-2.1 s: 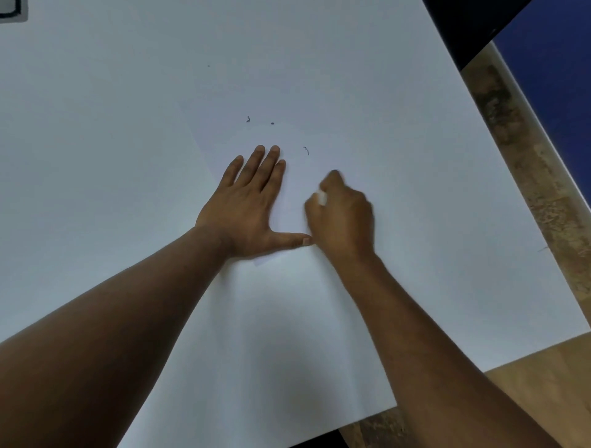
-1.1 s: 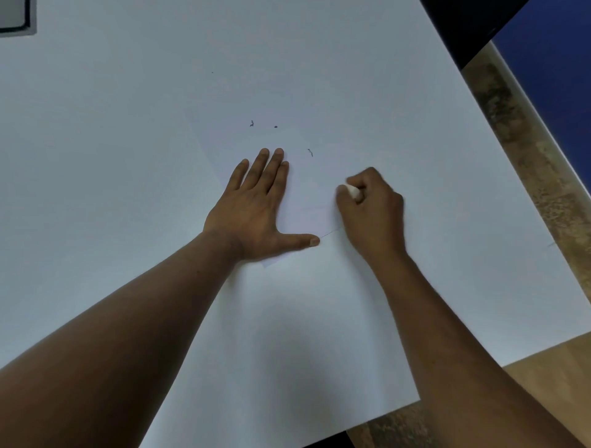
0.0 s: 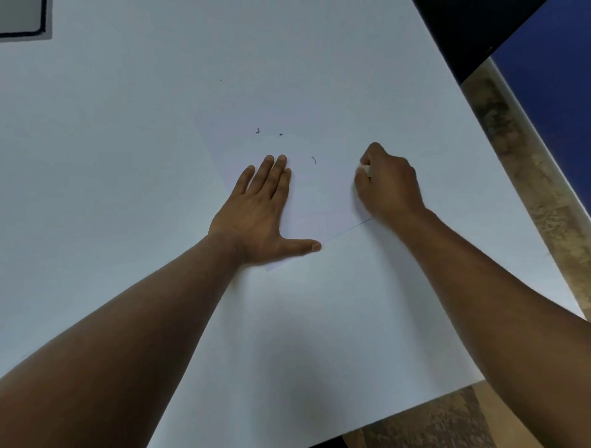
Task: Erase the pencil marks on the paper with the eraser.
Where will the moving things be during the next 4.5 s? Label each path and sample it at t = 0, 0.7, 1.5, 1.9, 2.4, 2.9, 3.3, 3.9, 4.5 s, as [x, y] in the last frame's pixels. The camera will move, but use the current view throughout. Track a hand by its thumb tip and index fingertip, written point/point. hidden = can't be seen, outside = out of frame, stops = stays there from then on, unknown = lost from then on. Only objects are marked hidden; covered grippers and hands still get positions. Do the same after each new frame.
small white eraser: [366, 170] [350, 181] [283, 235] [325, 216] [331, 212] [320, 217] [349, 205] [318, 221] [357, 211]
left hand: [321, 239]/[286, 162] [309, 251]/[287, 172] [285, 249]/[270, 180] [288, 253]/[269, 180] [290, 255]/[273, 183] [289, 254]/[272, 182] [290, 256]/[272, 183] [322, 242]/[305, 178] [326, 243]/[309, 181]
right hand: [364, 166]/[367, 162] [346, 179]/[352, 177] [276, 232]/[278, 227] [319, 211]/[325, 213] [325, 207]/[330, 205] [317, 209]/[321, 208] [342, 201]/[347, 199] [313, 217]/[319, 214] [353, 209]/[359, 212]

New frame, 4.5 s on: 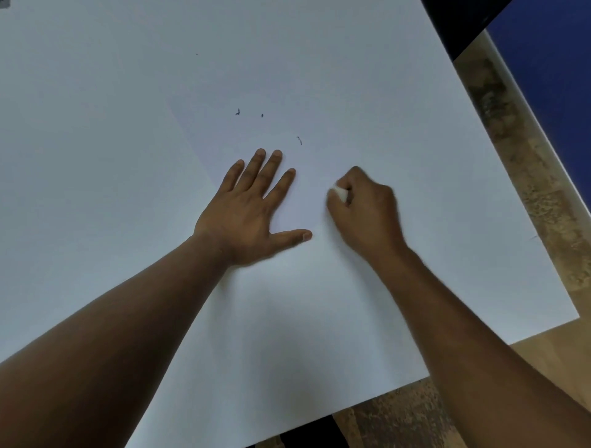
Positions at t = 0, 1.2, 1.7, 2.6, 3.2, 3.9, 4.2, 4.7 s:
small white eraser: [340, 193] [353, 168] [353, 165] [296, 205] [304, 196] [300, 194] [338, 173] [293, 200]
left hand: [308, 226]/[291, 162] [340, 155]/[334, 174] [323, 155]/[324, 158] [297, 225]/[276, 169] [300, 224]/[272, 160] [301, 224]/[268, 158] [302, 226]/[266, 156] [279, 238]/[249, 165]
right hand: [336, 191]/[343, 194] [352, 168]/[347, 172] [356, 164]/[350, 169] [289, 201]/[291, 194] [296, 196]/[299, 187] [292, 190]/[296, 181] [331, 171]/[337, 169] [289, 199]/[288, 194]

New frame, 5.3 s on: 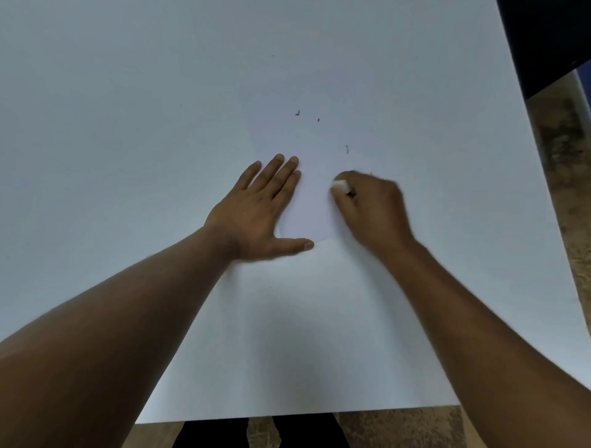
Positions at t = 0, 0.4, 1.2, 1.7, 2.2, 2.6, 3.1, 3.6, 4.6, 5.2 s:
small white eraser: [341, 187] [368, 168] [309, 213] [350, 184] [377, 172] [375, 162] [364, 132] [356, 126] [335, 102] [337, 86]
white sheet of paper: [316, 157] [310, 141] [317, 158] stops
left hand: [311, 237]/[295, 165] [311, 235]/[297, 165] [313, 224]/[305, 165] [313, 226]/[303, 165] [313, 226]/[303, 166] [314, 226]/[300, 163] [313, 226]/[300, 163] [308, 164]/[287, 106] [302, 147]/[283, 93] [302, 146]/[284, 92]
right hand: [338, 184]/[335, 186] [369, 165]/[365, 169] [307, 210]/[306, 209] [352, 180]/[350, 187] [379, 171]/[382, 178] [376, 160]/[379, 169] [363, 131]/[368, 138] [352, 125]/[350, 128] [332, 99]/[336, 106] [334, 83]/[338, 89]

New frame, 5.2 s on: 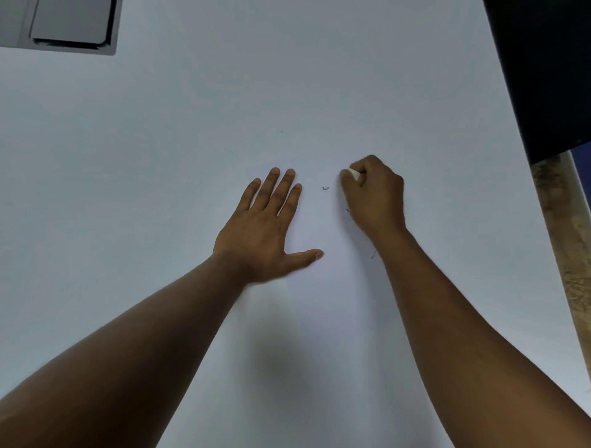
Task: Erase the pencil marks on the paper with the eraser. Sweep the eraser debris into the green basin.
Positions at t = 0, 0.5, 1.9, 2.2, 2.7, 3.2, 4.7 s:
small white eraser: [353, 173] [350, 160] [389, 219] [396, 218] [438, 202] [387, 157] [351, 113]
left hand: [320, 245]/[296, 179] [319, 244]/[296, 179] [374, 213]/[384, 216] [372, 206]/[378, 230] [340, 226]/[344, 204] [304, 253]/[286, 222] [301, 250]/[290, 216]
right hand: [350, 171]/[353, 174] [345, 159]/[348, 161] [389, 220]/[383, 216] [400, 218]/[398, 212] [436, 200]/[432, 197] [386, 154]/[382, 153] [324, 274]/[342, 235]

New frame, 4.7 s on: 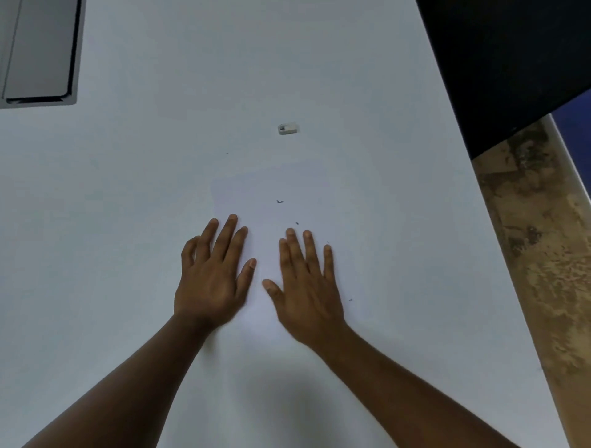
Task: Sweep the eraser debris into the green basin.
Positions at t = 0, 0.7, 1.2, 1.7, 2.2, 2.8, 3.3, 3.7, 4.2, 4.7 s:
dark eraser debris: [297, 224] [331, 248] [296, 222] [296, 224] [405, 257] [397, 246] [411, 235] [425, 228] stops
left hand: [249, 260]/[240, 229] [276, 278]/[264, 236] [291, 288]/[278, 249] [294, 290]/[281, 251] [292, 288]/[272, 246] [292, 289]/[273, 247] [291, 289]/[272, 248] [292, 290]/[272, 247] [292, 289]/[274, 247] [350, 282]/[332, 240]
right hand: [269, 279]/[288, 242] [297, 305]/[311, 268] [377, 294]/[395, 260] [255, 249]/[255, 216] [309, 229]/[332, 201] [301, 263]/[323, 229] [378, 301]/[396, 261] [394, 299]/[403, 257] [359, 295]/[370, 253] [353, 263]/[364, 229]

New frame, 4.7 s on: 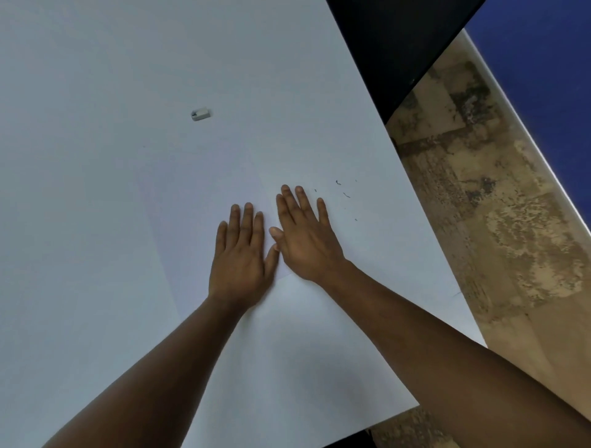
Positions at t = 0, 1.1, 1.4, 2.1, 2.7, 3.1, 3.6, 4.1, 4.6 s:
green plastic basin: hidden hidden hidden [405, 353] [405, 353] [405, 353] [402, 351] [432, 361] [541, 358]
left hand: [274, 245]/[255, 211] [346, 244]/[336, 209] [360, 253]/[351, 216] [469, 354]/[470, 305] [493, 406]/[483, 377] [420, 364]/[413, 347] [382, 350]/[372, 340] [403, 362]/[400, 352] [490, 360]/[481, 344]
right hand: [275, 228]/[284, 195] [366, 214]/[371, 180] [409, 212]/[405, 197] [516, 287]/[502, 273] [541, 379]/[538, 359] [465, 362]/[471, 350] [425, 361]/[437, 351] [462, 376]/[462, 365] outside/[590, 362]

